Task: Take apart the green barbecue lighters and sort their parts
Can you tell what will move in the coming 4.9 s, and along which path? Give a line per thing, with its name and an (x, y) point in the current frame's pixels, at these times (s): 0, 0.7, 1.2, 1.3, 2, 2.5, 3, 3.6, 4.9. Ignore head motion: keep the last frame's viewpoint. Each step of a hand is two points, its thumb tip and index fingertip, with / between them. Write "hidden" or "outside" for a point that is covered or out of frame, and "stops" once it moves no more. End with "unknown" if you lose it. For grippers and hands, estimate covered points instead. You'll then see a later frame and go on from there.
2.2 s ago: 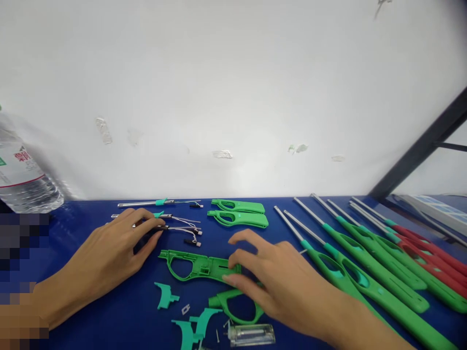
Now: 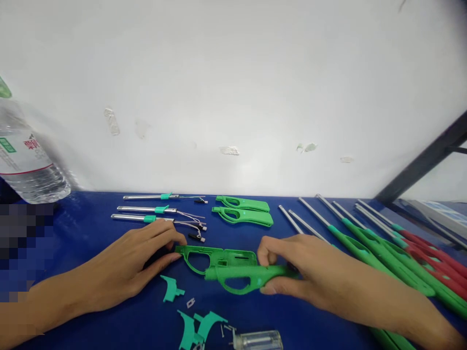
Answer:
green lighter shell half, inner side showing: (217, 259) (219, 268) (220, 275) (220, 273) (220, 275) (244, 241) (245, 235) stops
green lighter shell cover: (252, 277) (228, 252) (222, 264) (222, 261) (222, 263) (245, 234) (247, 230) stops
green barbecue lighter body: (290, 219) (290, 219) (290, 219) (290, 219) (290, 219) (290, 219) (348, 291) (354, 287) (267, 275)
right hand: (261, 289)/(264, 276) (237, 268)/(233, 245) (232, 277)/(228, 257) (233, 274)/(227, 258) (233, 277)/(228, 261) (264, 242)/(263, 239) (284, 217)/(290, 226) (305, 221)/(303, 221) (249, 279)/(245, 275)

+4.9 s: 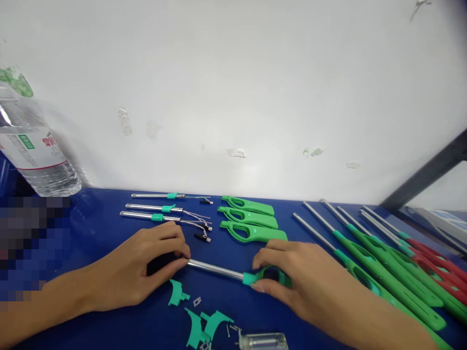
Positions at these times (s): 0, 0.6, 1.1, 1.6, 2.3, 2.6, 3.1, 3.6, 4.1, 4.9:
green barbecue lighter body: (274, 278) (266, 281) (239, 283) (240, 280) (238, 268) (237, 266) (234, 269) (233, 268) (233, 268) (220, 269)
small red-handled screwdriver: (402, 273) (402, 273) (307, 268) (299, 274) (291, 245) (286, 245) (286, 245) (286, 239) (288, 236) (277, 244)
left hand: (183, 254)/(187, 265) (181, 255)/(181, 271) (186, 270)/(184, 276) (186, 268)/(184, 280) (192, 289)/(188, 271) (175, 262)/(180, 272) (185, 263)/(168, 274) (184, 263)/(168, 274) (182, 263)/(184, 268) (177, 267)/(191, 274)
right hand: (253, 283)/(250, 278) (253, 290)/(253, 270) (252, 238)/(257, 263) (311, 210)/(340, 284) (290, 212)/(292, 234) (267, 219)/(292, 231) (267, 220)/(290, 232) (298, 205)/(286, 225) (297, 201)/(285, 215) (271, 217)/(275, 225)

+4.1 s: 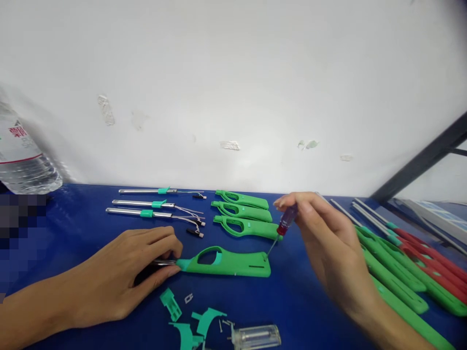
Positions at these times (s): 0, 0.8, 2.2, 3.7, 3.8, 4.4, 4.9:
green barbecue lighter body: (225, 262) (212, 265) stops
small red-handled screwdriver: (282, 228) (271, 237) (273, 232) (272, 231) (273, 233) (271, 229) hidden
left hand: (173, 259)/(175, 264) (168, 264)/(183, 270) stops
right hand: (292, 193)/(279, 207) (264, 209)/(268, 218) (275, 199)/(264, 211) (267, 205)/(269, 205) (261, 211)/(270, 208) (271, 206)/(263, 200) (254, 247)/(248, 260)

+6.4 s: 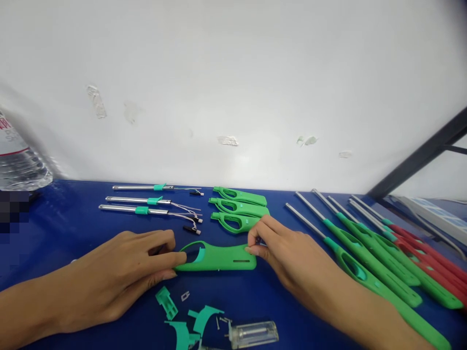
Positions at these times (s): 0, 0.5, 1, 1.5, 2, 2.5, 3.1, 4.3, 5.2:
green barbecue lighter body: (212, 258) (211, 257) (209, 256) (214, 249) (215, 240) (217, 248) (220, 254) (218, 259) (218, 263)
tiny screw: (248, 249) (240, 259) (224, 301) (228, 303) stops
left hand: (167, 265)/(186, 267) (166, 264)/(188, 263) (166, 265)/(188, 263) (158, 256)/(186, 245) unknown
right hand: (257, 241)/(250, 253) (248, 250)/(242, 263) (221, 302)/(234, 309) (230, 255)/(233, 243) (234, 254)/(239, 245) (271, 237)/(249, 252) (229, 268)/(239, 251) (227, 272)/(234, 259) (219, 278)/(223, 255)

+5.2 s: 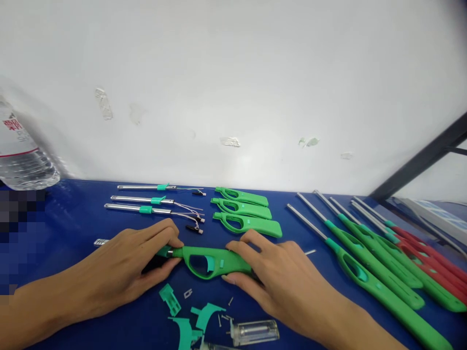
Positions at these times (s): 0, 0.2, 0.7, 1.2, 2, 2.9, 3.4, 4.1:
green barbecue lighter body: (220, 262) (220, 261) (220, 260) (220, 260) (220, 279) (221, 285) (214, 273) (210, 276)
green lighter shell cover: hidden hidden hidden hidden (249, 228) (301, 238) stops
teal plastic trigger: hidden hidden hidden hidden (204, 264) (204, 275) (196, 268) (192, 271)
clear fuel tank: hidden hidden hidden hidden (241, 279) (241, 285) (229, 264) (223, 266)
metal nozzle tube with teal collar and wires: hidden hidden hidden hidden (159, 246) (168, 251) (148, 254) (71, 263)
right hand: (221, 276)/(225, 254) (221, 274)/(223, 253) (219, 278)/(224, 249) (218, 277)/(224, 252) (263, 220)/(260, 239) (257, 258)/(259, 261) (240, 268)/(229, 270) (235, 272)/(221, 269)

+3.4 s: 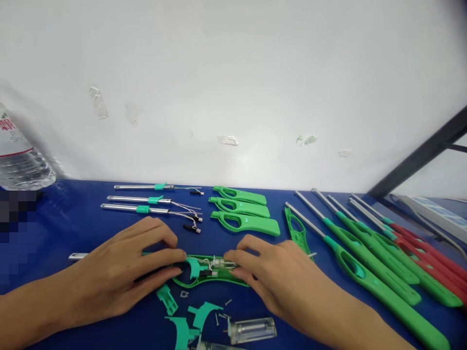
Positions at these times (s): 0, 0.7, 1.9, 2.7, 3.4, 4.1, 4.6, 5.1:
green barbecue lighter body: (212, 273) (208, 276) (207, 275) (208, 280) (199, 283) (208, 278) stops
teal plastic trigger: (193, 268) (189, 271) (180, 247) (182, 250) (180, 244) stops
clear fuel tank: (227, 263) (222, 265) (221, 264) (230, 257) (205, 275) (215, 257) (226, 246) (227, 250)
metal nozzle tube with teal collar and wires: (144, 255) (66, 265) (65, 264) (74, 263) (67, 264) (62, 266) (142, 262) (142, 262)
left hand: (172, 261)/(185, 261) (177, 258)/(178, 264) (175, 256)/(185, 260) (177, 257)/(181, 266) (173, 274)/(185, 266) (163, 249)/(180, 259) (164, 244)/(179, 248) (165, 240)/(177, 244)
right hand: (238, 268)/(227, 270) (233, 272)/(219, 269) (231, 270)/(224, 270) (251, 255)/(234, 254) (215, 284)/(208, 273) (237, 255)/(215, 251) (231, 247)/(223, 244) (233, 250)/(222, 247)

